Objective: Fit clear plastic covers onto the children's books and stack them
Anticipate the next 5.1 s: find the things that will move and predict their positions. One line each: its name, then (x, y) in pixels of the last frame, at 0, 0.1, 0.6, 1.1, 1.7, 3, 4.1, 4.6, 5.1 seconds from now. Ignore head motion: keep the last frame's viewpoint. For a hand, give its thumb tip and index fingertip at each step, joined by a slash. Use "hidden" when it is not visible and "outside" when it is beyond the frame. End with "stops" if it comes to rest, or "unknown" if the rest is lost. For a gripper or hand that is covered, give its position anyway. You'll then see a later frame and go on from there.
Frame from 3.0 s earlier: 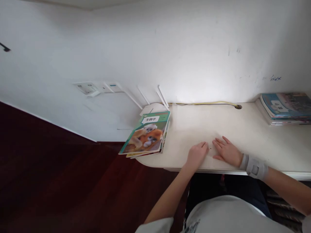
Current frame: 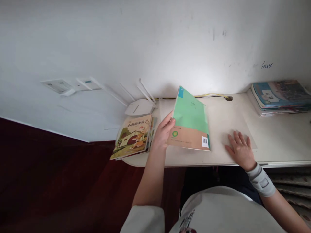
green biology textbook with monkeys: (190, 122) (192, 124) (193, 129) (194, 130) (194, 130) (195, 129) (204, 130) (204, 129) (208, 129)
clear plastic book cover: (221, 126) (221, 126) (221, 126) (221, 126) (221, 126) (221, 126) (229, 129) (229, 129) (234, 128)
left hand: (177, 119)/(178, 109) (182, 119)/(183, 110) (178, 129)/(176, 129) (176, 133)/(178, 133) (182, 138)/(176, 137) (213, 139)/(204, 123) (224, 143)/(230, 138) (230, 144)/(234, 139) (236, 146)/(239, 142)
right hand: (228, 145)/(229, 136) (228, 145)/(229, 136) (228, 145)/(229, 136) (229, 146)/(230, 136) (229, 147)/(230, 137) (234, 141)/(240, 132) (244, 136)/(242, 138) (248, 134)/(245, 135) (247, 135)/(243, 135)

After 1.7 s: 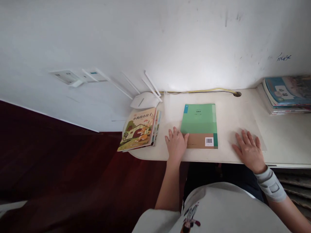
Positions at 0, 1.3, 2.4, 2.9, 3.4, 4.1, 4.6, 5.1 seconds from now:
green biology textbook with monkeys: (199, 126) (203, 125) (210, 126) (211, 126) (215, 126) stops
clear plastic book cover: (226, 125) (226, 125) (237, 127) (238, 128) (242, 127) (239, 128) stops
left hand: (187, 134)/(181, 132) (220, 137)/(211, 120) (230, 141)/(236, 136) (237, 142)/(241, 137) (243, 144)/(246, 140) (238, 129)/(240, 132) (239, 117)/(240, 110) (217, 110)/(217, 104)
right hand: (235, 145)/(237, 135) (241, 140)/(247, 130) (251, 135)/(249, 137) (257, 133)/(253, 134) (255, 134)/(251, 134) (247, 136)/(247, 130) stops

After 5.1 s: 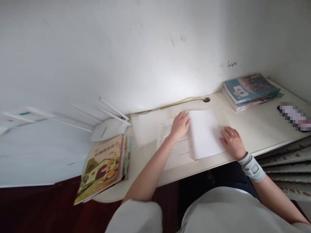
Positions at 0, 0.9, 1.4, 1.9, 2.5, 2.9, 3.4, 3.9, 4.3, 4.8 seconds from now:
green biology textbook with monkeys: (190, 138) (189, 138) (189, 137) (194, 139) (196, 140) (197, 140) (200, 137) (196, 140) (194, 138) (193, 138)
clear plastic book cover: (211, 131) (208, 132) (209, 131) (220, 131) (220, 131) (220, 131) (220, 131) (220, 131) (216, 130) (216, 130)
left hand: (189, 120)/(189, 115) (159, 141)/(162, 141) (162, 139)/(168, 136) (161, 143)/(167, 137) (166, 147)/(172, 145) (169, 146)/(178, 146) (172, 154)/(172, 153) (162, 155)/(157, 146) (206, 124)/(196, 113) (201, 119)/(194, 113)
right hand: (222, 138)/(221, 132) (221, 139)/(220, 132) (220, 138)/(218, 131) (198, 147)/(197, 138) (200, 145)/(198, 137) (201, 143)/(199, 136) (203, 144)/(198, 133) (194, 137)/(193, 126) (218, 123)/(219, 115) (217, 123)/(218, 116)

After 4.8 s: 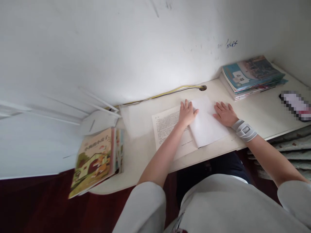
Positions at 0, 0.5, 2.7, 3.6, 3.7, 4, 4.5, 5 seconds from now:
green biology textbook with monkeys: (189, 129) (190, 127) (185, 132) (182, 137) (182, 137) (181, 139) (193, 126) (225, 121)
clear plastic book cover: (212, 121) (214, 119) (185, 127) (179, 138) (179, 138) (177, 141) (180, 135) (194, 132)
left hand: (197, 109)/(189, 102) (196, 115)/(188, 105) (172, 118)/(183, 112) (147, 150)/(150, 145) (146, 151)/(148, 147) (148, 144)/(154, 143) (173, 134)/(174, 129) (163, 148)/(155, 135)
right hand: (214, 114)/(214, 106) (215, 114)/(216, 105) (177, 103)/(175, 96) (154, 167)/(151, 150) (156, 169)/(152, 150) (165, 149)/(168, 136) (185, 120)/(181, 103) (239, 109)/(236, 103)

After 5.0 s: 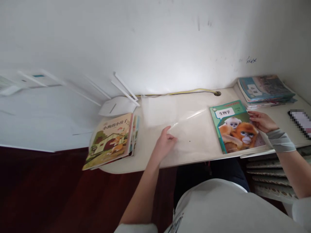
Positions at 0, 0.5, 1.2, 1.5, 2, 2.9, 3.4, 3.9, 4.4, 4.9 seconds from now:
green biology textbook with monkeys: (235, 127) (233, 128) (233, 127) (230, 127) (232, 127) (232, 126) (226, 128) (222, 129) stops
clear plastic book cover: (207, 131) (209, 131) (206, 131) (204, 130) (205, 128) (205, 128) (205, 128) (194, 134) (191, 132) (190, 133)
left hand: (177, 140)/(172, 127) (212, 143)/(210, 134) (207, 143)/(207, 134) (210, 143)/(210, 136) (224, 152)/(221, 136) (225, 152)/(221, 137) (203, 137)/(197, 127) (190, 138)/(186, 127) (184, 137)/(179, 127) (190, 139)/(187, 128)
right hand: (250, 117)/(247, 112) (209, 134)/(208, 125) (212, 130)/(210, 122) (229, 130)/(232, 120) (247, 133)/(248, 125) (248, 130)/(246, 123) (208, 141)/(205, 128) (202, 135)/(201, 126) (200, 135)/(199, 126) (198, 136)/(196, 126)

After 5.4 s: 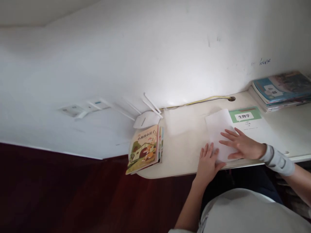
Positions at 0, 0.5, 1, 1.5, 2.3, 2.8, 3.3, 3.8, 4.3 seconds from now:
clear plastic book cover: (207, 139) (206, 135) (207, 135) (206, 137) (208, 136) (208, 136) (213, 134) (216, 136) (211, 137)
left hand: (222, 163)/(217, 150) (223, 164)/(219, 148) (221, 160)/(217, 148) (210, 160)/(207, 150) (212, 159)/(210, 162) (209, 158)/(210, 161) (213, 157)/(212, 158) (239, 153)/(243, 145) (229, 153)/(232, 144)
right hand: (227, 157)/(219, 142) (230, 157)/(224, 145) (228, 160)/(223, 150) (222, 162)/(213, 157) (221, 163)/(217, 153) (218, 171)/(213, 157) (222, 119)/(222, 109) (220, 116)/(221, 108) (218, 126)/(216, 112)

